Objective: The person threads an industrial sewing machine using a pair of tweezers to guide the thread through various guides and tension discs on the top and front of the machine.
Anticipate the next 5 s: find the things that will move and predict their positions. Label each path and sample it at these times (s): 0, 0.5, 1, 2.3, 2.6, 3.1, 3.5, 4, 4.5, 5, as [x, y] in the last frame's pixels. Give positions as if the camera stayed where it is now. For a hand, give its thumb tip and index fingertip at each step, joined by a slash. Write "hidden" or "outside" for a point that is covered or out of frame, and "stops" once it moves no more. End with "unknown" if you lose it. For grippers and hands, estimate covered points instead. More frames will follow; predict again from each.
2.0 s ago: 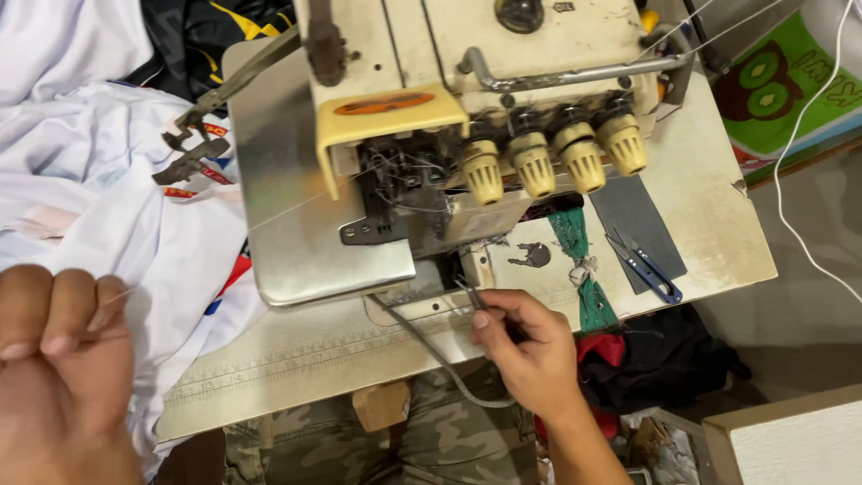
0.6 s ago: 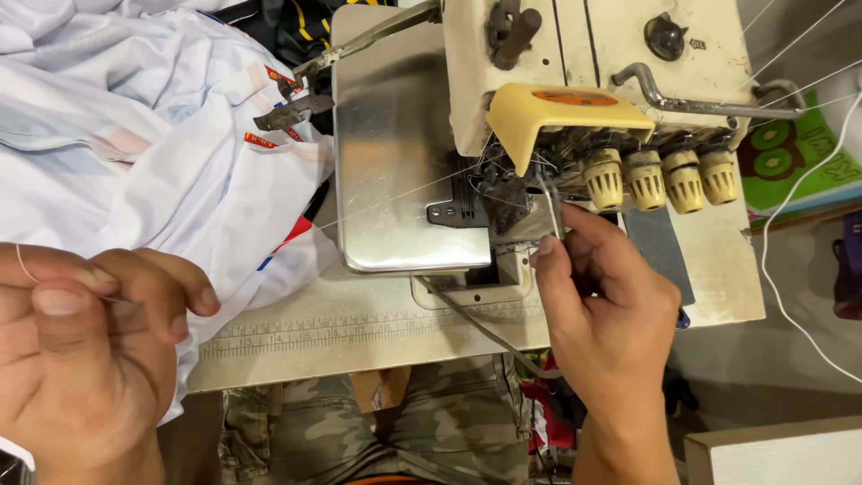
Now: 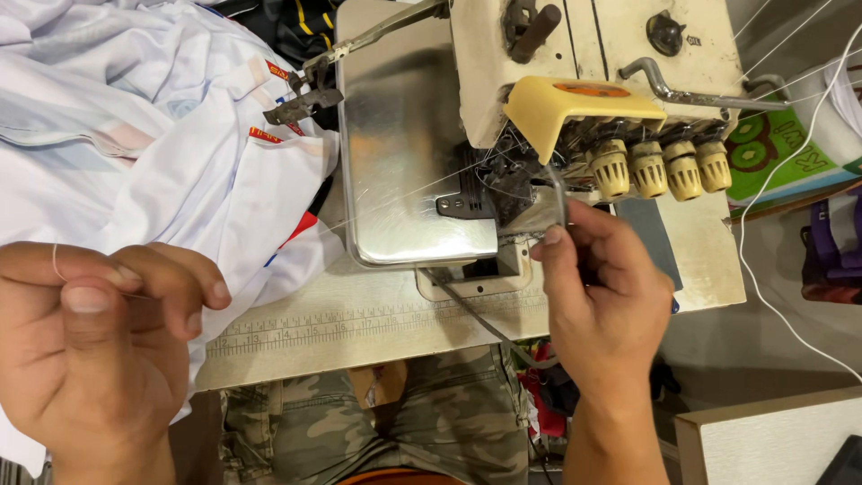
metal tweezers on a cord: [560, 216] [566, 203] [571, 207] [555, 263] [548, 276] [557, 309] [537, 302] [526, 319] [566, 415] [558, 393]
white sewing thread: [330, 226] [326, 225] [332, 227] [510, 191] [513, 191] [523, 184] [494, 266] [476, 359] [530, 391] [523, 201]
left hand: [84, 286]/[109, 287] [58, 293]/[99, 286] [67, 300]/[110, 293] [92, 320]/[114, 273] [397, 233]/[410, 216] [513, 222]/[508, 204] [433, 357]/[440, 347] [464, 399]/[462, 391] [518, 367]/[558, 354] [503, 213]/[516, 224]
right hand: [557, 232]/[568, 208] [561, 225]/[569, 202] [569, 221]/[573, 205] [565, 241]/[541, 215] [557, 267]/[533, 240] [565, 307]/[537, 283] [547, 305]/[519, 280] [502, 320]/[480, 312] [528, 413]/[519, 411] [526, 387]/[505, 383]

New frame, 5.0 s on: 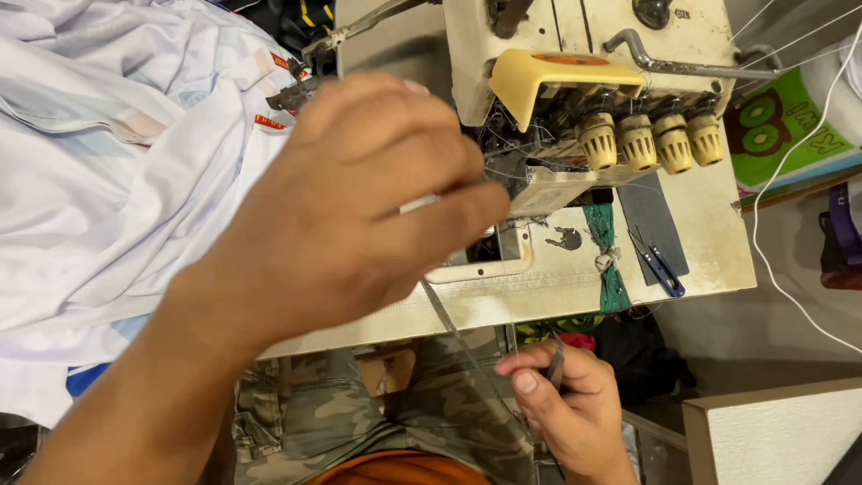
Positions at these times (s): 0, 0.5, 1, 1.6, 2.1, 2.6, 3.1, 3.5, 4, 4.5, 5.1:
metal tweezers on a cord: [555, 373] [604, 308] [566, 338] [423, 428] [423, 430] [429, 421] [423, 425] [427, 419] [428, 417] [446, 398] [548, 195]
white sewing thread: [505, 175] [502, 196] [360, 388] [386, 352] [393, 357] [388, 356] [386, 368] [393, 362] [391, 357] [414, 331] [555, 123]
left hand: [481, 185]/[494, 194] [406, 383]/[413, 359] [341, 402]/[349, 390] [364, 364]/[368, 357] [378, 367]/[383, 353] [370, 368]/[377, 351] [364, 369]/[379, 351] [376, 365]/[387, 364] [375, 358]/[388, 357] [376, 343]/[394, 320] [395, 236]/[415, 229]
right hand: [523, 368]/[503, 365] [596, 309]/[557, 290] [570, 320]/[551, 299] [425, 397]/[391, 376] [412, 392]/[371, 402] [414, 389]/[373, 405] [413, 392]/[379, 405] [419, 385]/[378, 400] [420, 385]/[379, 397] [445, 369]/[411, 375] [562, 176]/[546, 181]

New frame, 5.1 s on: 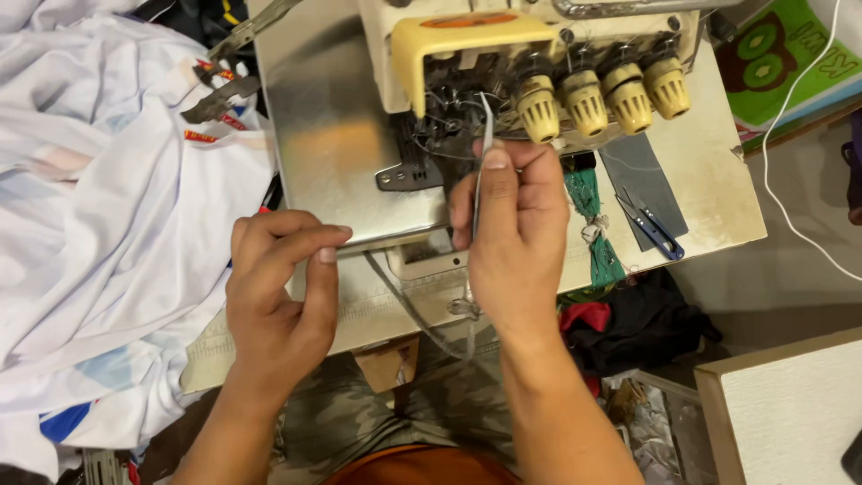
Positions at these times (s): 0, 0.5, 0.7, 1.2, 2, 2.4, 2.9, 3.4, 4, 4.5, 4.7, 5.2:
metal tweezers on a cord: [481, 182] [466, 140] [471, 135] [464, 137] [463, 183] [462, 182] [456, 186] [458, 218] [458, 205] [468, 206] [472, 205] [478, 200]
white sewing thread: [482, 97] [468, 95] [473, 96] [464, 96] [472, 104] [475, 103] [469, 106] [463, 121] [456, 117] [460, 118] stops
left hand: [323, 248]/[345, 237] [324, 240]/[342, 232] [327, 241]/[344, 232] [348, 213]/[348, 192] [429, 86]/[397, 125] [424, 98]/[409, 119] [408, 108]/[399, 119] [404, 96]/[402, 98] [398, 99]/[388, 104] [400, 102]/[398, 97] [413, 119]/[401, 93] [405, 114]/[400, 95]
right hand: [492, 158]/[477, 166] [472, 155]/[459, 154] [478, 153]/[463, 155] [469, 155]/[457, 156] [476, 150]/[460, 160] [479, 149]/[462, 157] [474, 149]/[462, 163] [471, 191]/[460, 191] [453, 174]/[435, 160] [459, 169]/[439, 160] [464, 167]/[445, 159] [468, 163]/[451, 155]

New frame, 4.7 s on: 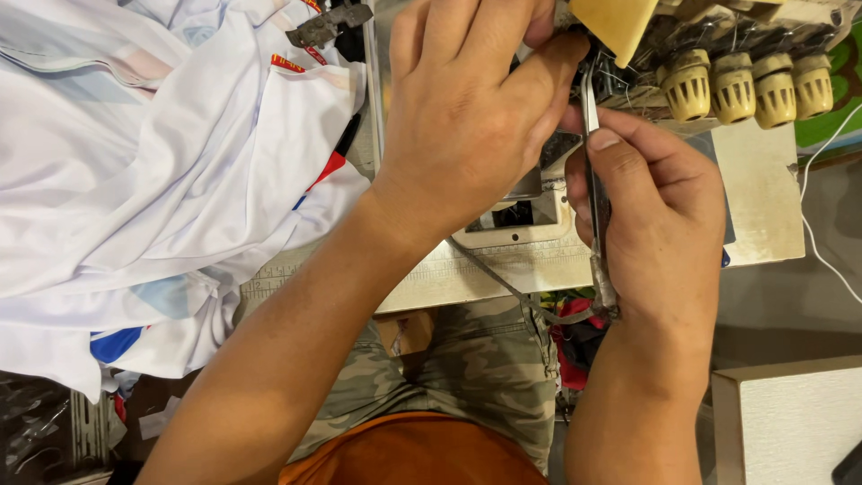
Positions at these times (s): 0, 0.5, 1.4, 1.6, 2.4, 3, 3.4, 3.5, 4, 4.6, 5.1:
metal tweezers on a cord: [595, 172] [602, 168] [608, 165] [607, 165] [611, 166] [611, 180] [605, 187] [606, 193] [700, 197] [672, 247] [739, 243]
white sewing thread: [613, 78] [612, 75] [618, 82] [617, 82] [621, 81] [620, 81] [616, 79] [617, 79] [621, 76] [656, 94] [594, 153]
left hand: [562, 71]/[576, 37] [563, 62]/[572, 39] [561, 46]/[570, 39] [563, 45]/[570, 40] [560, 45]/[567, 40] [578, 71]/[586, 53] [583, 84]/[572, 78] [576, 76]/[570, 73] [581, 77]/[578, 75] [614, 101]/[643, 110] [574, 237]/[582, 231]
right hand: [602, 131]/[573, 121] [605, 127]/[580, 117] [615, 130]/[590, 124] [614, 125]/[594, 122] [620, 124]/[600, 125] [620, 137]/[595, 127] [613, 146]/[580, 135] [614, 156]/[586, 144] [696, 206]/[631, 200] [662, 250]/[606, 243] [666, 234]/[644, 232]

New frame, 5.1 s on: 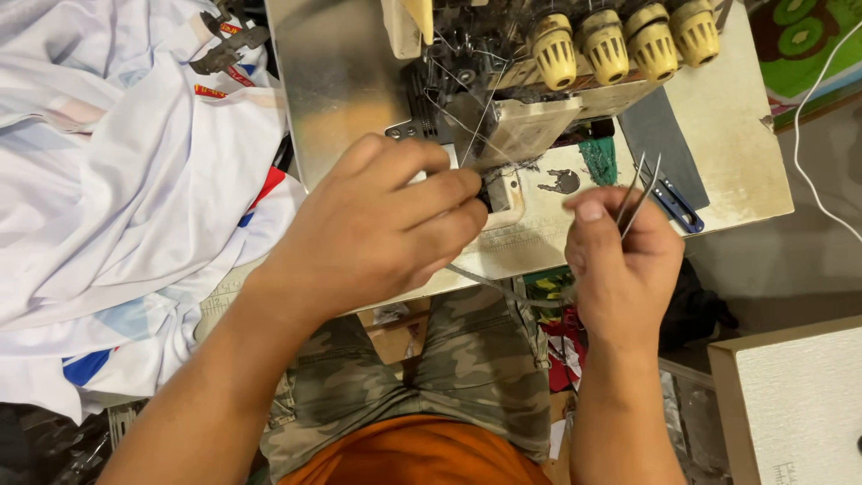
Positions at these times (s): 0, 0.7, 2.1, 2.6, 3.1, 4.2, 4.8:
metal tweezers on a cord: [633, 202] [533, 269] [527, 220] [527, 220] [527, 220] [517, 303] [373, 316]
blue-handled thread snips: [672, 202] [672, 202] [748, 188] [561, 229] [689, 177] [647, 185] [647, 185]
white sewing thread: [477, 132] [440, 144] [470, 113] [497, 190] [455, 201] [398, 257] [406, 257]
left hand: [476, 218]/[479, 210] [394, 287]/[412, 271] [437, 201]/[427, 192] [472, 212]/[444, 209] [409, 277]/[422, 267] [383, 269]/[386, 256] [392, 273]/[400, 260]
right hand: [583, 204]/[569, 206] [490, 281]/[480, 240] [770, 183]/[753, 178] [533, 234]/[565, 204] [652, 171]/[669, 156] [548, 305]/[529, 279] [422, 310]/[411, 276]

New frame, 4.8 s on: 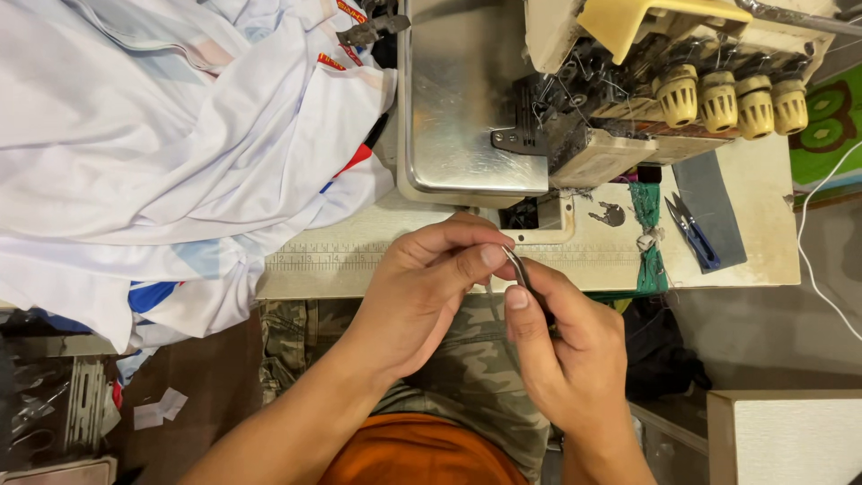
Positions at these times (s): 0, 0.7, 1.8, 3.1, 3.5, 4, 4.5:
metal tweezers on a cord: [525, 280] [639, 157] [770, 130] [631, 85] [630, 86] [631, 112] [624, 148]
white sewing thread: [510, 245] [667, 139] [764, 100] [618, 80] [617, 79] [622, 100] [605, 121]
left hand: [499, 256]/[507, 246] [479, 242]/[494, 208] [435, 230]/[457, 222] [436, 230]/[458, 224] [442, 217]/[457, 209] [597, 96]/[608, 79] [581, 121]/[592, 120]
right hand: [517, 295]/[503, 264] [635, 194]/[620, 172] [753, 152]/[790, 150] [660, 109]/[656, 87] [661, 106]/[658, 78] [662, 132]/[656, 113] [644, 179]/[643, 149]

